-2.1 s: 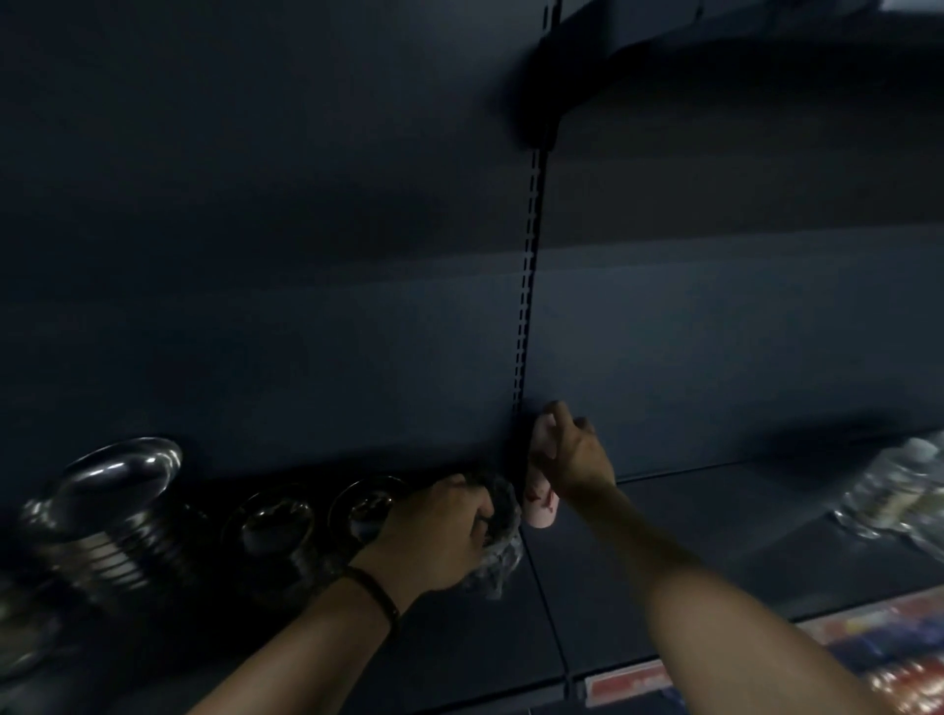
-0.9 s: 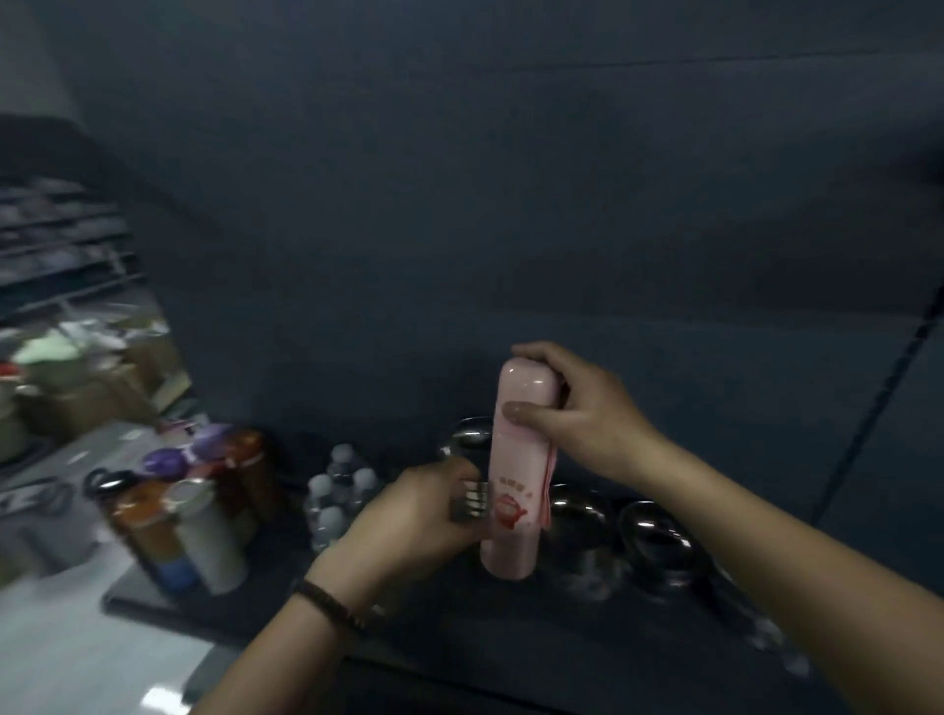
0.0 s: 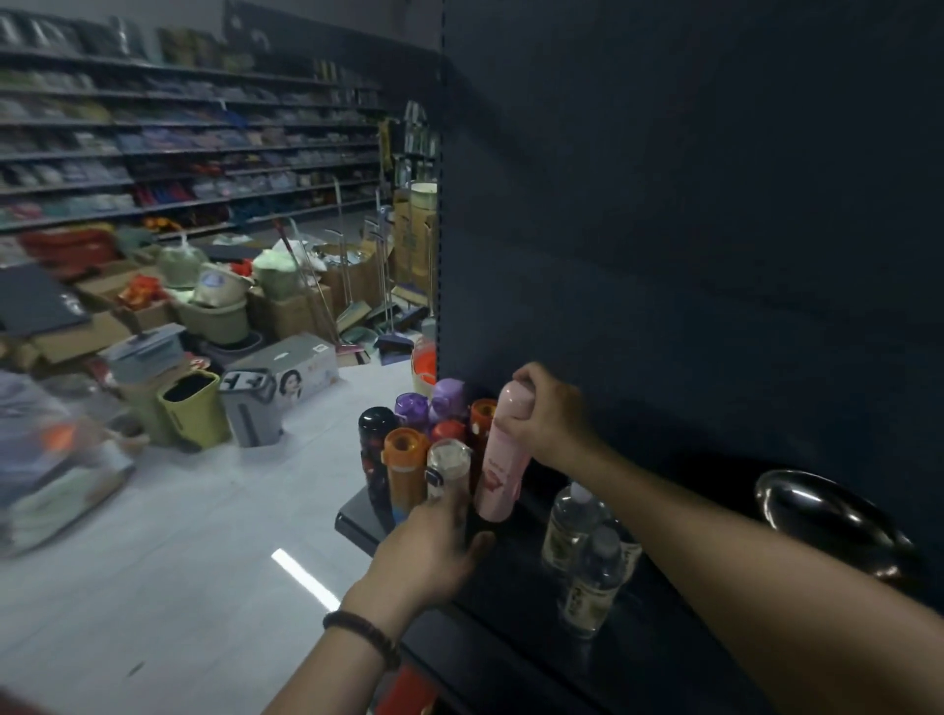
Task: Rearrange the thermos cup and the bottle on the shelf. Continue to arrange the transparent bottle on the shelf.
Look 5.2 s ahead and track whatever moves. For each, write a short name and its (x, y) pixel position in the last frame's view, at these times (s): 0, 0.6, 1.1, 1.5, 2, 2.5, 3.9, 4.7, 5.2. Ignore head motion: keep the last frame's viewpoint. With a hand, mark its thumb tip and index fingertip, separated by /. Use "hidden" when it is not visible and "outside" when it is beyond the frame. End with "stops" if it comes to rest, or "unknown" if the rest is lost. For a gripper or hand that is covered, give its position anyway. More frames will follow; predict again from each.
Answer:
pink thermos cup: (504, 454) (486, 474) stops
clear bottle with white cap: (593, 584) (593, 584) (593, 584) (593, 586) (797, 695) outside hidden hidden hidden
left hand: (495, 531)/(476, 496) (485, 554)/(470, 530) (539, 601)/(523, 574) (598, 625)/(576, 582) outside/(746, 684) outside unknown
right hand: (500, 419)/(515, 384) (476, 442)/(484, 412) (603, 503)/(613, 499) (594, 549)/(609, 546) (834, 652)/(873, 660) outside unknown

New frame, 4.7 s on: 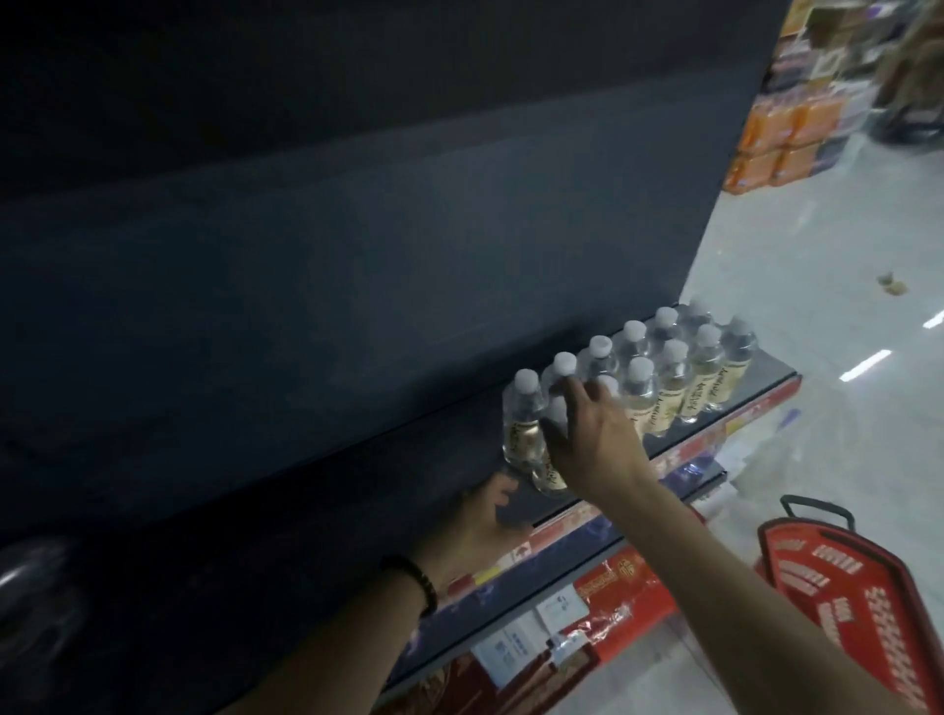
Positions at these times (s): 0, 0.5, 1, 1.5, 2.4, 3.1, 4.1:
left hand: (542, 533)/(520, 485) (98, 695)/(106, 647) outside outside outside outside outside
right hand: (540, 430)/(555, 388) (174, 643)/(202, 576) outside outside outside outside outside

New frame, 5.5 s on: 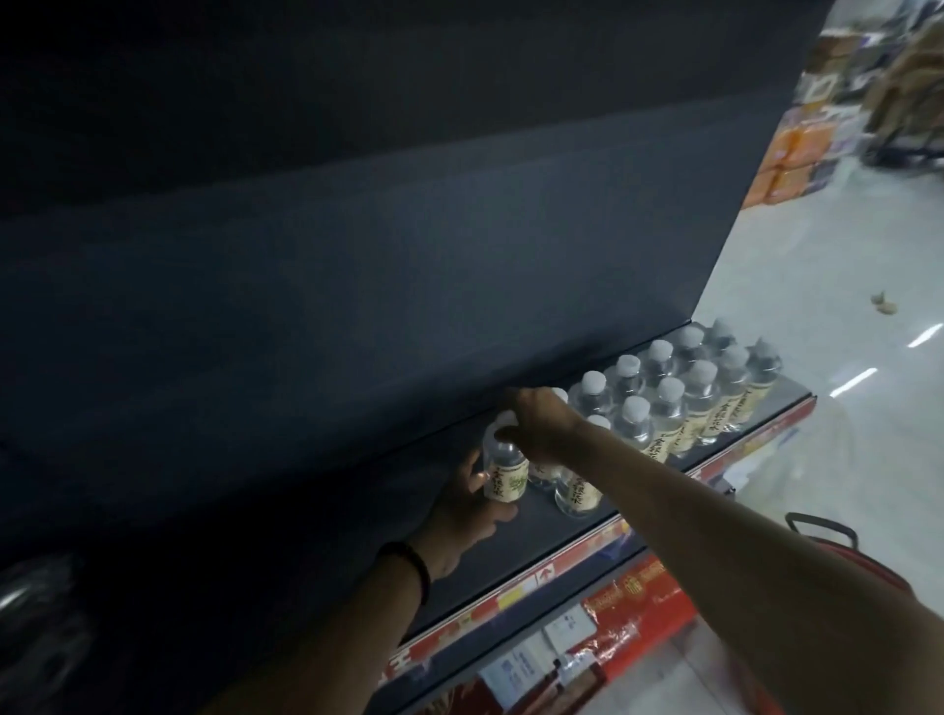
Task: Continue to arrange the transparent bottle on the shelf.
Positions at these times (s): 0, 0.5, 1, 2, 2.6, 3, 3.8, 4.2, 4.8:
left hand: (515, 510)/(489, 445) (528, 508)/(503, 439) (293, 599)/(295, 571) outside unknown
right hand: (499, 431)/(507, 405) (501, 422)/(513, 408) (326, 527)/(343, 495) outside outside outside unknown

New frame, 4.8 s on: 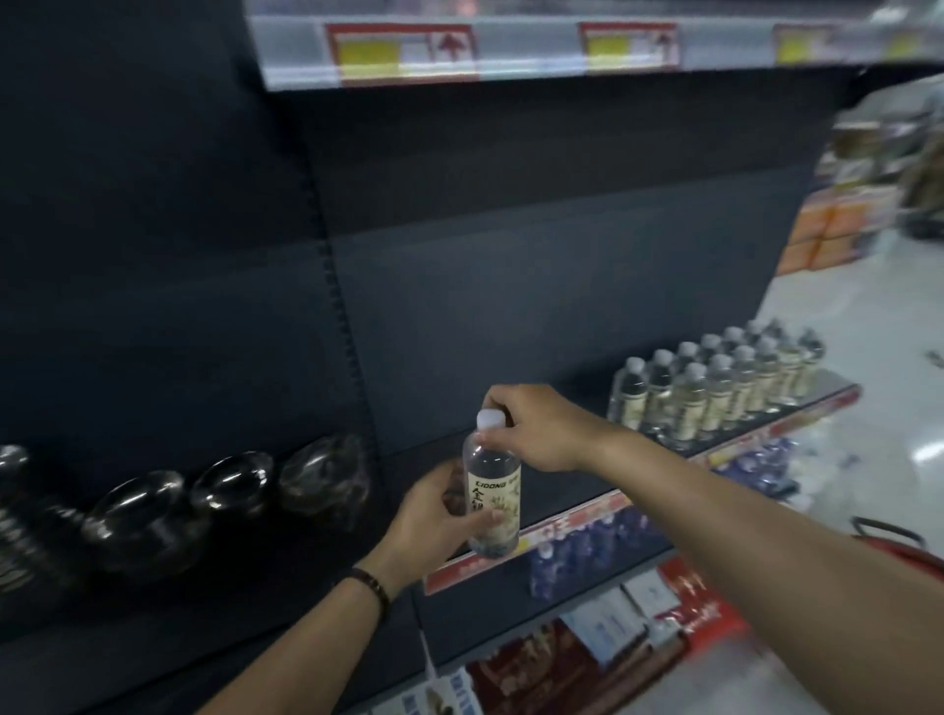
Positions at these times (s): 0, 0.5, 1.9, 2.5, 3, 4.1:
clear bottle with white cap: (491, 485) (603, 439) (656, 423) (661, 401) stops
left hand: (497, 518)/(483, 476) (603, 467)/(596, 436) (662, 435)/(643, 414) (391, 527)/(377, 512) (31, 667)/(2, 687) outside
right hand: (476, 433)/(489, 428) (607, 393)/(614, 386) (654, 375)/(657, 360) (428, 490)/(425, 455) (141, 602)/(141, 554) outside

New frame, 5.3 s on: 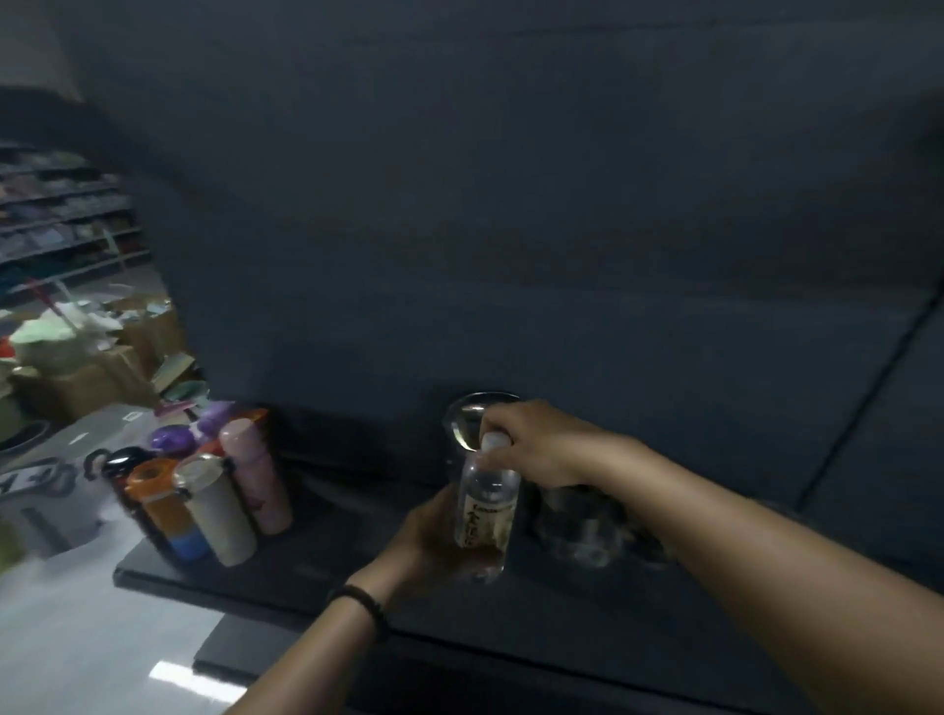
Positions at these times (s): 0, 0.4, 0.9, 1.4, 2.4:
clear bottle with white cap: (487, 506) (854, 638) outside outside outside
left hand: (502, 562)/(492, 499) outside/(884, 664) outside outside outside
right hand: (474, 456)/(491, 449) (912, 572)/(915, 564) outside outside outside

